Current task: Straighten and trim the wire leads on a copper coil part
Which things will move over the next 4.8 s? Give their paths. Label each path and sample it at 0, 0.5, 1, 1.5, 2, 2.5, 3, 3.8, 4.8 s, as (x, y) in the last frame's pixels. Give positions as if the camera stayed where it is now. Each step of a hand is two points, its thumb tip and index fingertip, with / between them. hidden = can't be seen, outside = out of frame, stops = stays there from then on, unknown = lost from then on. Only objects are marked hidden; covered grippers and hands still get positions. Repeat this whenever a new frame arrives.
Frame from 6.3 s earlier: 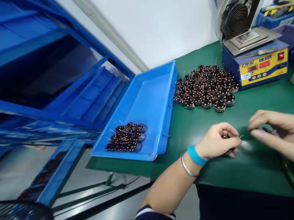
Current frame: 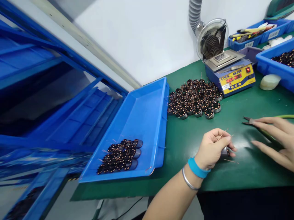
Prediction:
copper coil part in a silver casing: (225, 153) (222, 152) (221, 151) (218, 143) (221, 146) (219, 144) (223, 153) stops
left hand: (241, 137)/(228, 140) (241, 136)/(227, 141) (238, 134)/(226, 141) (243, 138)/(229, 144) (240, 143)/(230, 145) (242, 140)/(229, 144) (243, 137)/(228, 143) (247, 140)/(230, 144) (236, 136)/(228, 141)

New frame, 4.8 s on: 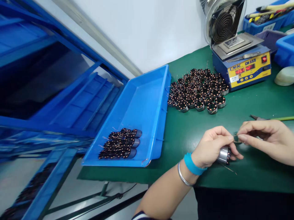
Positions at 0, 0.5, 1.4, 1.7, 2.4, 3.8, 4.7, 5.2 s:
copper coil part in a silver casing: (224, 155) (226, 160) (224, 149) (224, 160) (223, 148) (225, 161) (221, 151) (222, 149)
green-handled wire cutters: (273, 120) (273, 120) (273, 120) (273, 120) (273, 120) (273, 120) (273, 120) (270, 131)
left hand: (242, 137)/(230, 140) (255, 147)/(234, 146) (257, 152)/(234, 152) (257, 151)/(233, 151) (259, 155)/(233, 151) (254, 147)/(232, 150) (242, 134)/(225, 137) (239, 129)/(226, 133)
right hand: (237, 139)/(239, 147) (244, 143)/(237, 145) (239, 143)/(242, 151) (242, 146)/(234, 148) (238, 142)/(243, 154) (244, 144)/(235, 147) (252, 123)/(251, 120) unknown

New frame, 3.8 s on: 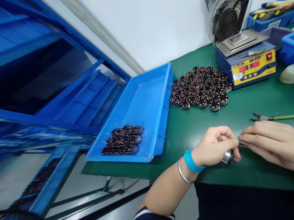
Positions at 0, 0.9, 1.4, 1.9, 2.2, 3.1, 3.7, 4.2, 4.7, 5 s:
copper coil part in a silver casing: (227, 157) (223, 147) (224, 146) (224, 146) (223, 147) (224, 149) (226, 152) (227, 150) (222, 140) (226, 143)
green-handled wire cutters: (273, 118) (273, 118) (272, 129) (270, 139) (254, 139) (257, 142) (255, 141) (260, 137) (282, 126) (282, 126)
left hand: (258, 143)/(235, 146) (245, 130)/(228, 134) (242, 125)/(228, 130) (240, 127)/(227, 131) (242, 126)/(228, 130) (241, 128)/(229, 130) (241, 128)/(229, 132) (242, 125)/(229, 131) (231, 122)/(223, 122) (251, 135)/(235, 130)
right hand: (246, 141)/(237, 143) (254, 121)/(254, 118) unknown

